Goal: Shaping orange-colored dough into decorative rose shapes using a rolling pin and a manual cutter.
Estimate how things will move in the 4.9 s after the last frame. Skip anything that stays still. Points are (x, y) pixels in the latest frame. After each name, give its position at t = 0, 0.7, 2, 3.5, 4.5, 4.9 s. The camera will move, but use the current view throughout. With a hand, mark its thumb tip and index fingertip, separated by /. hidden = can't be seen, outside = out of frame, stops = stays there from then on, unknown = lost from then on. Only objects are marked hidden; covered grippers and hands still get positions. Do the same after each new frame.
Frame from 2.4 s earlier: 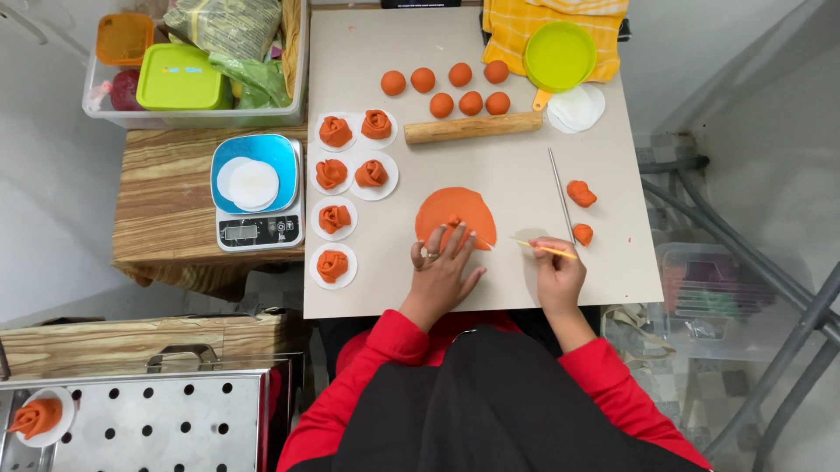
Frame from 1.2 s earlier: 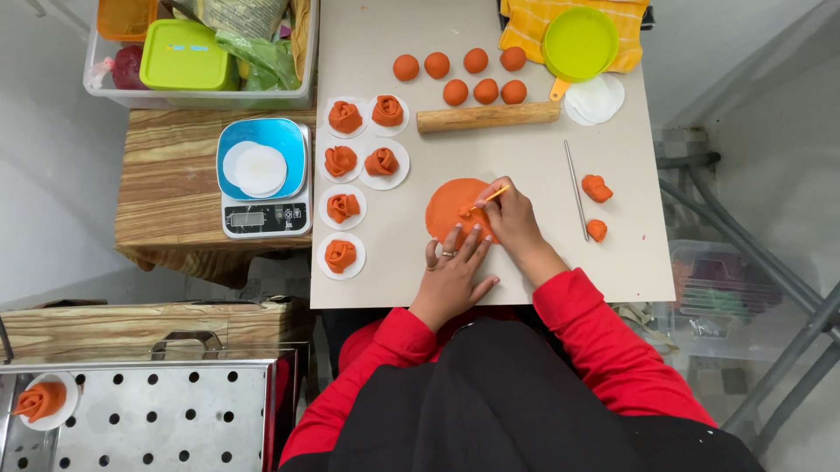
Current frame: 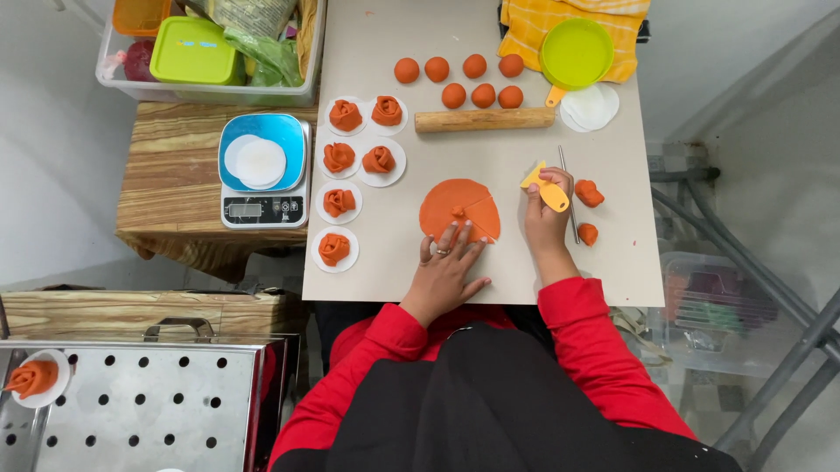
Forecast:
yellow plastic dough cutter: (545, 187) (453, 181) (443, 151) (450, 198) (411, 205) (418, 209)
left hand: (490, 280)/(482, 241) (482, 275)/(477, 244) (483, 267)/(476, 239) (441, 209)/(443, 207) (404, 213)/(409, 212) (428, 230)/(422, 221)
right hand: (536, 183)/(545, 179) (445, 190)/(447, 174) (436, 162)/(438, 149) (515, 207)/(512, 200) (507, 209)/(505, 204) (506, 210)/(505, 205)

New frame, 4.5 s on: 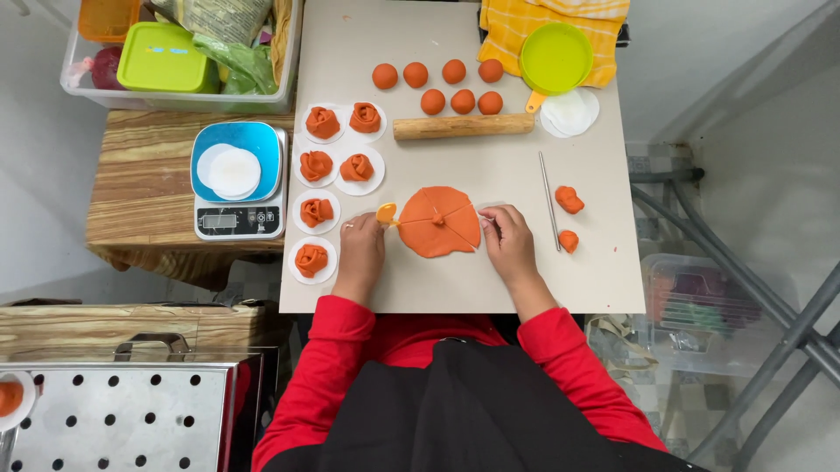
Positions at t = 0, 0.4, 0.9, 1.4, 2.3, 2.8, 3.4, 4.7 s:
yellow plastic dough cutter: (388, 215) (393, 221) (422, 221) (426, 217) (424, 252) (404, 265) (352, 242) (349, 242)
left hand: (381, 224)/(387, 222) (404, 242)/(397, 232) (429, 235)/(424, 229) (429, 234)/(425, 239) (422, 263)/(421, 263) (415, 281)/(414, 274) (368, 249)/(377, 246) (367, 247)/(372, 243)

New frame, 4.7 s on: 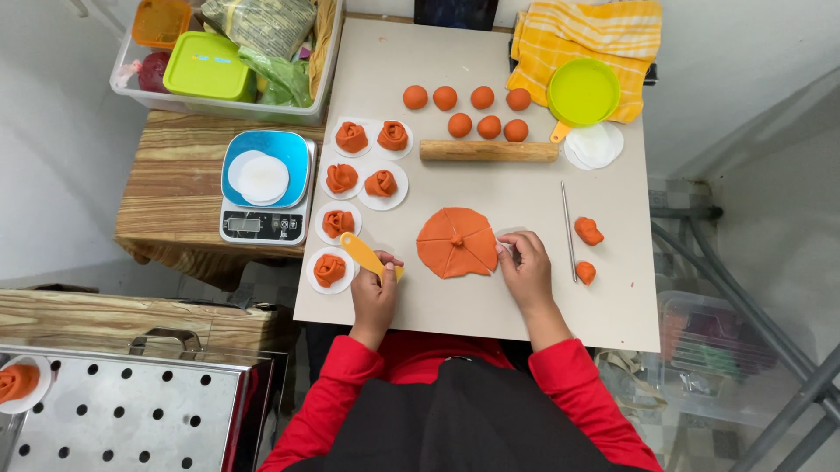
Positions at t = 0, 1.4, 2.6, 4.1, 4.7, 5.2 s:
yellow plastic dough cutter: (369, 257) (393, 252) (477, 295) (511, 194) stops
left hand: (387, 264)/(392, 260) (402, 270)/(379, 242) (455, 290)/(452, 278) (411, 253)/(410, 246) stops
right hand: (499, 246)/(501, 242) (498, 248)/(501, 243) (485, 285)/(486, 279) (520, 222)/(524, 210) stops

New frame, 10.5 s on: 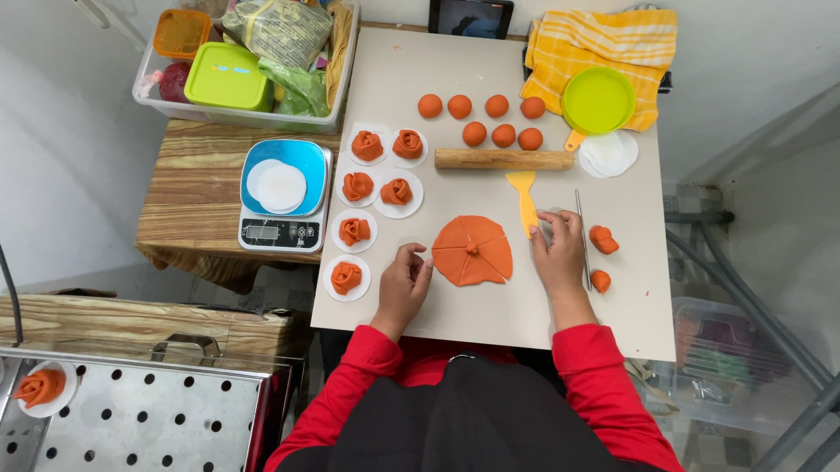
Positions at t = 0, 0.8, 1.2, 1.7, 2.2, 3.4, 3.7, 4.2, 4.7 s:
right hand: (535, 225)/(540, 219) (535, 225)/(540, 218) (534, 226)/(540, 219) (533, 227)/(539, 218) (534, 227)/(539, 220) (526, 231)/(529, 223) (482, 222)/(478, 209) (450, 225)/(454, 222) (447, 227)/(452, 228)

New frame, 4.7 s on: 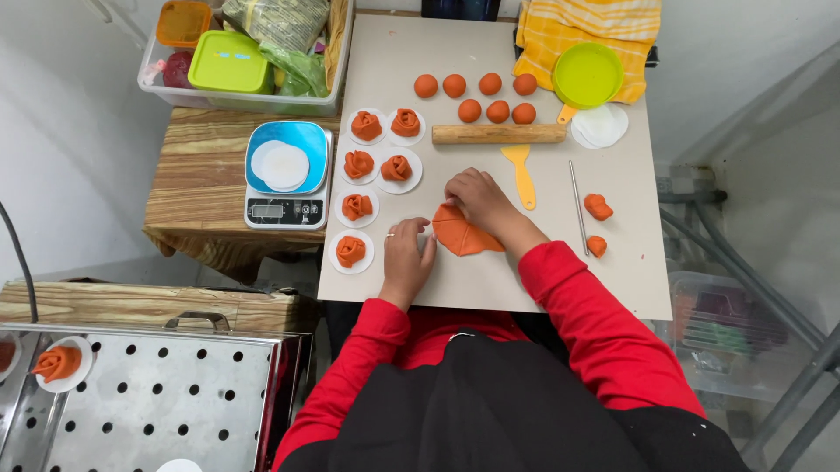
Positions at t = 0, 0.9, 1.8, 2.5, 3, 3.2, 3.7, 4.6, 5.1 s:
left hand: (432, 234)/(427, 224) (457, 222)/(456, 214) (463, 231)/(467, 222) (461, 236)/(469, 232) (473, 240)/(479, 235) (475, 243)/(481, 237) (484, 261)/(480, 243) (486, 268)/(483, 246) (486, 268)/(483, 246)
right hand: (447, 199)/(451, 201) (467, 207)/(467, 206) (470, 206)/(471, 202) (469, 203)/(474, 203) (473, 200)/(479, 203) (472, 200)/(480, 203) (470, 199)/(481, 202) (472, 202)/(478, 193) (478, 192)/(485, 193)

